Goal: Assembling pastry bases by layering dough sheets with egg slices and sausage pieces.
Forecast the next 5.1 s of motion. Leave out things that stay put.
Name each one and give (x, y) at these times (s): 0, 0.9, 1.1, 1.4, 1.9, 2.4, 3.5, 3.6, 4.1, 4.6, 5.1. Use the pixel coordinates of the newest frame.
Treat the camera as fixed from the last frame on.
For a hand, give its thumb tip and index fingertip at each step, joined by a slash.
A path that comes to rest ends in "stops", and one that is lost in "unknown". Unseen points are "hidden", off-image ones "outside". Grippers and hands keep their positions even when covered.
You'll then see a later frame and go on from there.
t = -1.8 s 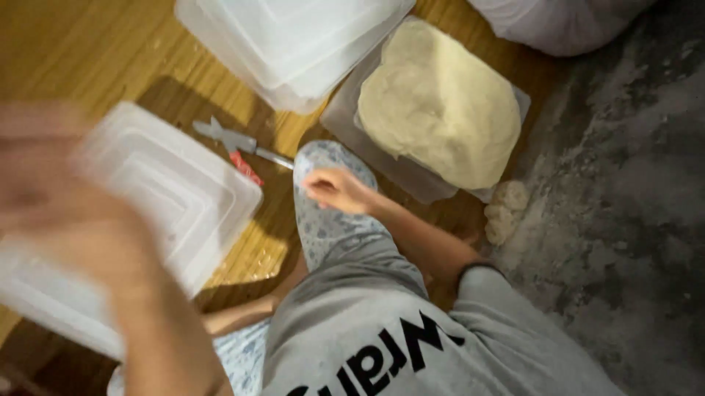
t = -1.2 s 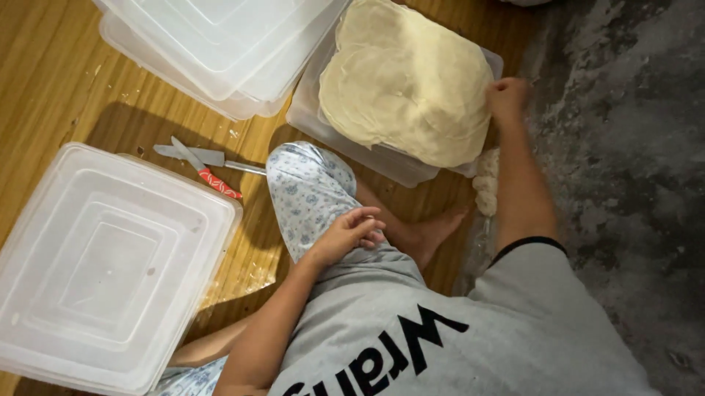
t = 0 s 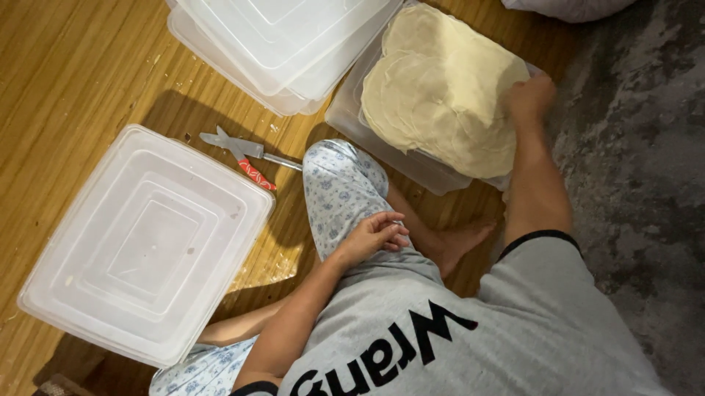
thin round dough sheet: (485, 93) (484, 94) (473, 81) (461, 72) (427, 62) (288, 182) (168, 282) (184, 281) (116, 236) (175, 240) (186, 242)
left hand: (395, 228)/(402, 218) (389, 210)/(395, 198) (399, 125)/(405, 111) (433, 76)/(452, 46) (406, 77)/(409, 75) (259, 188)/(244, 201) (107, 349)/(64, 353) (142, 350)/(141, 333) (89, 307)/(64, 287) (189, 289)/(161, 273) (217, 287)/(170, 271)
right hand: (525, 86)/(526, 75) (471, 65)/(472, 56) (451, 69)/(448, 65) (442, 73)/(439, 72) (420, 70)/(410, 65) (290, 167)/(258, 132) (131, 281)/(116, 297) (172, 277)/(151, 286) (119, 230)/(101, 234) (197, 242)/(177, 249) (222, 255)/(191, 244)

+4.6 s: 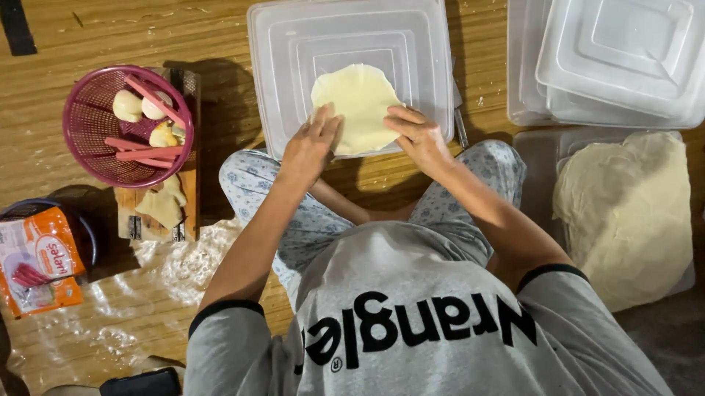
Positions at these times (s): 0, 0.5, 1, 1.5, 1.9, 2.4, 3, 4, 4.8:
thin round dough sheet: hidden hidden hidden hidden hidden (626, 281) (638, 261) outside (466, 145)
left hand: (329, 150)/(337, 118) (362, 175)/(353, 126) (372, 155)/(360, 119) (409, 205)/(419, 188) (411, 206)/(422, 189) (412, 206)/(418, 191) (411, 207)/(413, 190) (478, 192)/(486, 172) (522, 127)/(512, 138)
right hand: (393, 132)/(382, 121) (399, 162)/(400, 130) (678, 240)/(681, 233) (665, 315)/(663, 315) (643, 302)/(640, 308) (668, 308)/(662, 308) (674, 282)/(676, 277) outside (518, 152)/(546, 76)

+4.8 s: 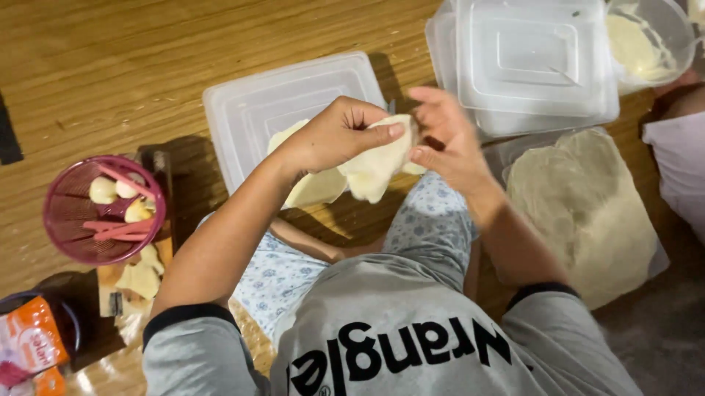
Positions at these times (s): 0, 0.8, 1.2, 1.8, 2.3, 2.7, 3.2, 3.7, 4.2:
thin round dough sheet: (377, 157) (397, 166) (378, 177) (371, 164) (350, 104) (359, 127) (362, 140) stops
left hand: (397, 132)/(396, 142) (353, 175)/(351, 127) (356, 185)/(350, 170) (338, 161)/(327, 172) (323, 126)/(322, 120) (334, 151)/(333, 140) (376, 186)/(357, 150) (417, 204)/(417, 177) (421, 213)/(423, 188)
right hand: (408, 153)/(417, 92) (369, 141)/(369, 150) (403, 171)/(395, 149) (403, 148)/(393, 135) (381, 107)/(374, 101) (385, 144)/(379, 134) (443, 179)/(440, 164) (582, 251)/(592, 250) (570, 255)/(586, 257)

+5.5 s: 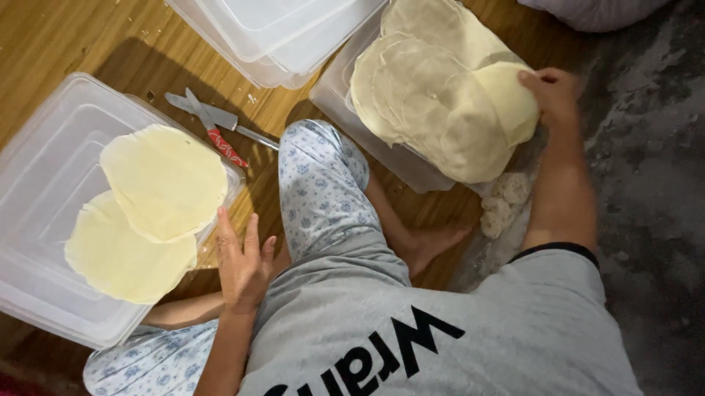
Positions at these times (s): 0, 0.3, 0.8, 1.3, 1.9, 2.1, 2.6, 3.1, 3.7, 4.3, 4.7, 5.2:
thin round dough sheet: (504, 105) (536, 94) (630, 19) (144, 130) (119, 303) (137, 323) (149, 325) (152, 340) (144, 359) (137, 361) (101, 324) (128, 327)
left hand: (273, 237)/(252, 214) (273, 235)/(254, 213) (278, 232)/(258, 210) (191, 204)/(111, 196) (32, 380)/(14, 375) (69, 345)/(89, 347) (64, 371)/(107, 353) (79, 355)/(112, 357) (85, 393)/(102, 390) outside outside outside/(74, 391)
right hand: (525, 77)/(533, 81) (580, 69)/(590, 69) outside (126, 119)/(105, 115) (80, 253)/(70, 254) (138, 266)/(147, 246) (148, 345)/(124, 319) (124, 362)/(118, 347) outside/(91, 354) (102, 375)/(90, 362) (71, 344)/(16, 353) (99, 340)/(82, 336)

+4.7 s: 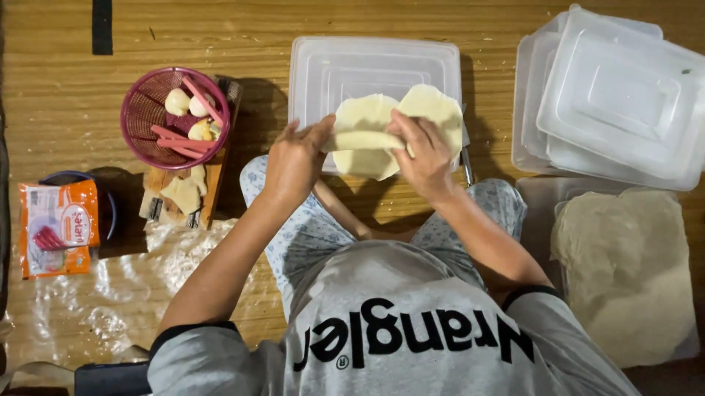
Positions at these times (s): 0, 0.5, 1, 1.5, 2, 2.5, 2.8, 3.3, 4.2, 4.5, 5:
thin round dough sheet: (363, 143) (351, 160) (336, 96) (337, 129) (327, 142) stops
thin round dough sheet: hidden hidden hidden hidden hidden hidden hidden (617, 349) (605, 343) (613, 350) (596, 349)
left hand: (325, 147)/(332, 115) (318, 153)/(323, 151) (311, 118)/(313, 98) (315, 163)/(320, 137) (345, 188)/(330, 152) (379, 191)/(367, 159) (480, 260)/(484, 242) (502, 310)/(501, 318) stops
right hand: (387, 134)/(394, 110) (383, 148)/(377, 137) (366, 106)/(359, 93) (366, 150)/(361, 139) (369, 189)/(371, 155) (603, 254)/(601, 251) (647, 330)/(642, 343) (617, 330)/(621, 344) (601, 316)/(610, 351) (610, 334)/(611, 345) (617, 368)/(617, 356)

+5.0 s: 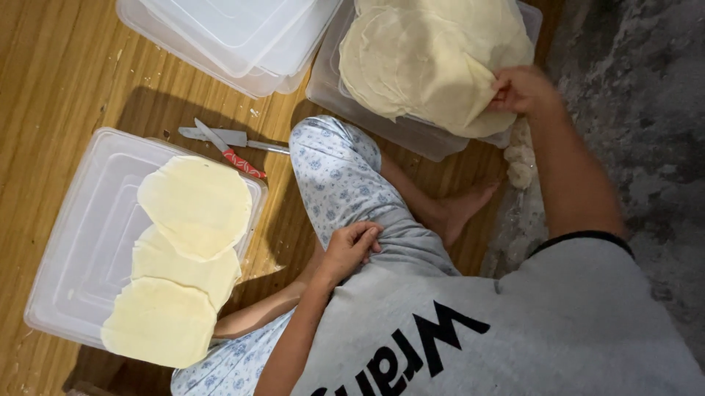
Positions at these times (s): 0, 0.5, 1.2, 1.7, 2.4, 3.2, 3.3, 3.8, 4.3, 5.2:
thin round dough sheet: (474, 99) (506, 86) (618, 67) (345, 29) (166, 358) (61, 392) outside (133, 337) (7, 278) (62, 265)
left hand: (375, 231)/(383, 232) (373, 231)/(381, 231) (367, 235)/(370, 224) (356, 160)/(314, 112) (102, 360)/(129, 342) outside outside (127, 345)/(133, 340) (51, 295)/(14, 283) (127, 285)/(85, 269)
right hand: (499, 88)/(490, 79) (535, 63)/(543, 64) (684, 21)/(696, 21) outside (66, 316)/(73, 304) (72, 323)/(45, 348) (61, 334)/(24, 364) (132, 296)/(114, 292) (62, 243)/(31, 253) (145, 264)/(117, 240)

